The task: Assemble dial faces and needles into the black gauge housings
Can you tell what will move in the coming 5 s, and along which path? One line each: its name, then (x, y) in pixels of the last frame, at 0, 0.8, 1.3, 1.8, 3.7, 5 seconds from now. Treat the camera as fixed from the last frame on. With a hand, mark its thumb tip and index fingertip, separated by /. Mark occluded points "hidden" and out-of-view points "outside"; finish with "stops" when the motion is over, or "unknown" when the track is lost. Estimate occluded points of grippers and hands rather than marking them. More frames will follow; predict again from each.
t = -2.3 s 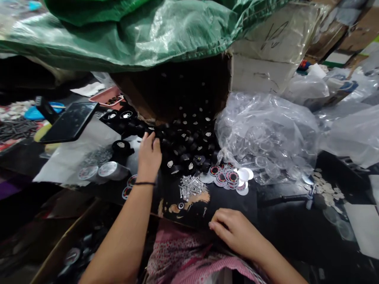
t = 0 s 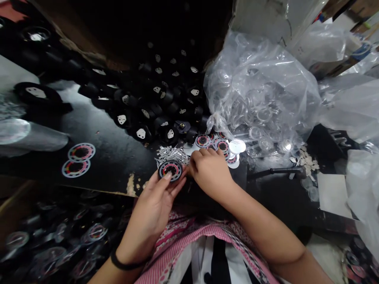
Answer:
black gauge housing: (171, 171) (177, 169) (197, 167) (198, 170) (214, 176) (217, 175)
round printed dial face: (171, 170) (177, 169) (198, 167) (199, 171) (214, 175) (217, 174)
white gauge needle: hidden (195, 168) (201, 170) (200, 173) (215, 176) (216, 174)
thin black hand tool: (285, 171) (285, 171) (285, 171) (285, 171) (287, 168) (231, 173)
left hand: (173, 170)/(175, 164) (179, 167)/(181, 161) (199, 167)/(200, 158) (202, 173)/(199, 166) (212, 169)/(216, 172) (216, 173)/(219, 170)
right hand: (191, 162)/(192, 162) (197, 168)/(199, 170) (205, 171)/(206, 177) (207, 173)/(209, 181) (302, 163)/(296, 159) (243, 177)/(234, 187)

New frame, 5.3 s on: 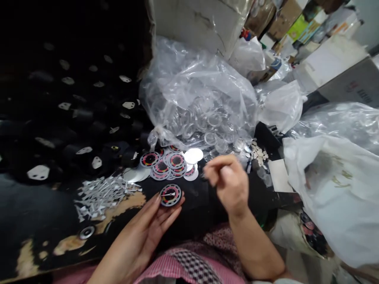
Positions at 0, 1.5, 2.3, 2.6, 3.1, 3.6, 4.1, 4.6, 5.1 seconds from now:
black gauge housing: (171, 196) (154, 200) (158, 185) (149, 187) (153, 197) (169, 193) (179, 202) (162, 211) hidden
round printed dial face: (171, 195) (154, 199) (158, 184) (149, 186) (153, 196) (169, 193) hidden hidden hidden
white gauge needle: (169, 195) (155, 200) (158, 183) (148, 186) (152, 197) hidden hidden hidden hidden
clear round lens cover: hidden hidden (179, 161) (182, 177) (183, 182) (169, 191) (179, 200) (163, 211) hidden
thin black hand tool: (205, 175) (238, 164) stops
left hand: (163, 194)/(171, 189) (161, 193)/(160, 193) (148, 182)/(160, 178) (138, 189)/(150, 183) (143, 194)/(151, 192) (163, 185)/(173, 182) (187, 199)/(186, 179) (162, 218)/(164, 197) unknown
right hand: (218, 165)/(203, 164) (197, 137)/(193, 133) (186, 161)/(177, 157) (186, 184)/(183, 177) (193, 188)/(187, 182) (171, 207)/(165, 191) (187, 174)/(186, 190) (166, 178)/(169, 192) (179, 158)/(183, 139)

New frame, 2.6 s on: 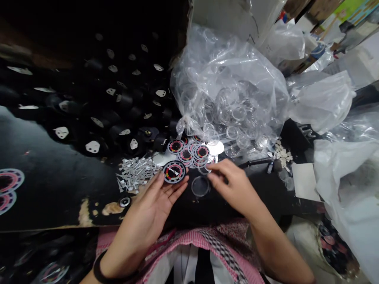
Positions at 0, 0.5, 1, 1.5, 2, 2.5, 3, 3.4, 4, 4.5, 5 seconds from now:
black gauge housing: (174, 172) (178, 182) (193, 180) (202, 191) (185, 196) hidden hidden hidden hidden hidden hidden
black gauge housing: hidden hidden hidden hidden hidden hidden hidden hidden hidden (62, 150) (162, 190)
round printed dial face: (174, 171) (178, 181) (193, 180) hidden hidden hidden hidden hidden hidden hidden hidden
white gauge needle: (174, 171) (177, 181) hidden hidden hidden hidden hidden hidden hidden hidden hidden
clear round lens cover: (204, 167) (205, 172) (193, 178) (202, 189) (186, 196) hidden hidden hidden hidden hidden hidden
pile of printed dial faces: (194, 152) (194, 152) (194, 152) (194, 152) (194, 152) (194, 152) (200, 151) (196, 154) (187, 157) stops
clear plastic bag of lenses: (229, 88) (229, 88) (229, 88) (229, 88) (229, 88) (229, 88) (229, 88) (234, 102) (241, 108) (235, 99) (231, 94)
left hand: (165, 172)/(175, 169) (170, 178)/(176, 177) (187, 172)/(197, 171) (209, 189)/(207, 170) (185, 202)/(186, 184) unknown
right hand: (207, 174)/(205, 167) (214, 179)/(208, 173) (195, 194)/(190, 178) (212, 165)/(209, 180) (192, 166)/(192, 180) (202, 149)/(207, 131) (203, 164)/(203, 150) (242, 96)/(249, 98) (218, 97)/(225, 93) (226, 127)/(231, 115) (198, 158)/(197, 150)

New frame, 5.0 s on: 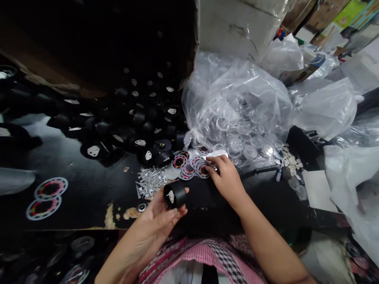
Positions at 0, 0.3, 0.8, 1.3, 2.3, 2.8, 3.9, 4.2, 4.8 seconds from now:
black gauge housing: (175, 195) (170, 193) (177, 195) (178, 193) (184, 195) (144, 195) (153, 195) (156, 196) (181, 186)
round printed dial face: (203, 170) (203, 170) (203, 170) (205, 177) (179, 199) (135, 200) (142, 199) (151, 199) (179, 189)
left hand: (180, 204)/(176, 184) (169, 191)/(172, 182) (166, 189)/(180, 181) (168, 186)/(180, 180) (186, 199)/(186, 186) (145, 195)/(147, 189) (151, 192)/(155, 185) (153, 194)/(156, 183) (184, 190)/(183, 180)
right hand: (206, 166)/(204, 158) (206, 176)/(208, 163) (209, 174)/(208, 168) (206, 180)/(209, 170) (186, 192)/(194, 188) (173, 182)/(177, 180) (175, 186)/(179, 191) (182, 188)/(186, 192) (188, 188)/(189, 195)

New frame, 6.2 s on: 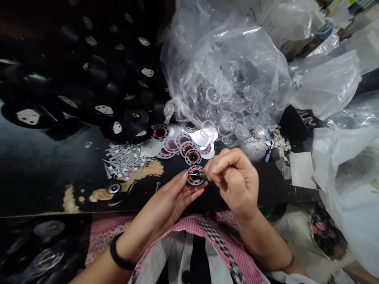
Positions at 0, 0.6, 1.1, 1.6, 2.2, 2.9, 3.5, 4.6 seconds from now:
black gauge housing: (196, 176) (187, 174) (192, 175) (183, 170) (180, 168) (179, 172) hidden hidden
round printed dial face: (196, 175) (194, 175) (192, 174) (184, 171) (180, 168) (179, 174) hidden hidden
white gauge needle: (194, 176) (193, 175) (192, 174) (183, 170) (179, 169) hidden hidden hidden
clear round lens cover: hidden hidden hidden (210, 127) (211, 128) (178, 171) hidden hidden
thin black hand tool: (204, 177) (243, 160) (262, 152) (264, 157) stops
left hand: (191, 171)/(198, 172) (192, 172)/(198, 169) (183, 168)/(192, 170) (183, 168)/(183, 159) (180, 167)/(180, 161) (180, 170)/(182, 156) (79, 237)/(63, 210) (142, 165)/(153, 161)
right hand: (220, 166)/(212, 174) (186, 185)/(185, 196) (277, 148)/(268, 148) (186, 171)/(187, 172) (199, 136)/(203, 130) (181, 162)/(174, 160) (160, 164)/(162, 173) (196, 157)/(195, 150)

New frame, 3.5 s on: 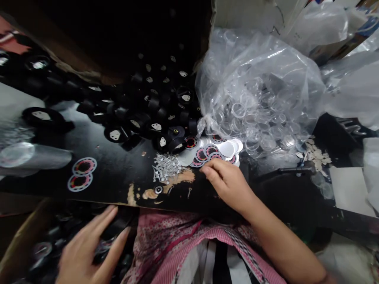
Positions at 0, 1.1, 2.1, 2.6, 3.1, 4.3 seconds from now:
black gauge housing: hidden (187, 180) (209, 177) (209, 183) (162, 183) (199, 175)
round printed dial face: (215, 158) (222, 167) (213, 179) (209, 185) (160, 183) (199, 177)
left hand: (138, 225)/(131, 202) (181, 172)/(189, 170) (207, 176)/(209, 167) (211, 187)/(212, 173) (162, 183)/(163, 177) (201, 179)/(199, 168)
right hand: (196, 173)/(196, 181) (223, 167)/(222, 161) (213, 171)/(213, 169) (213, 180)/(215, 175) (186, 167)/(189, 166) (206, 178)/(206, 183)

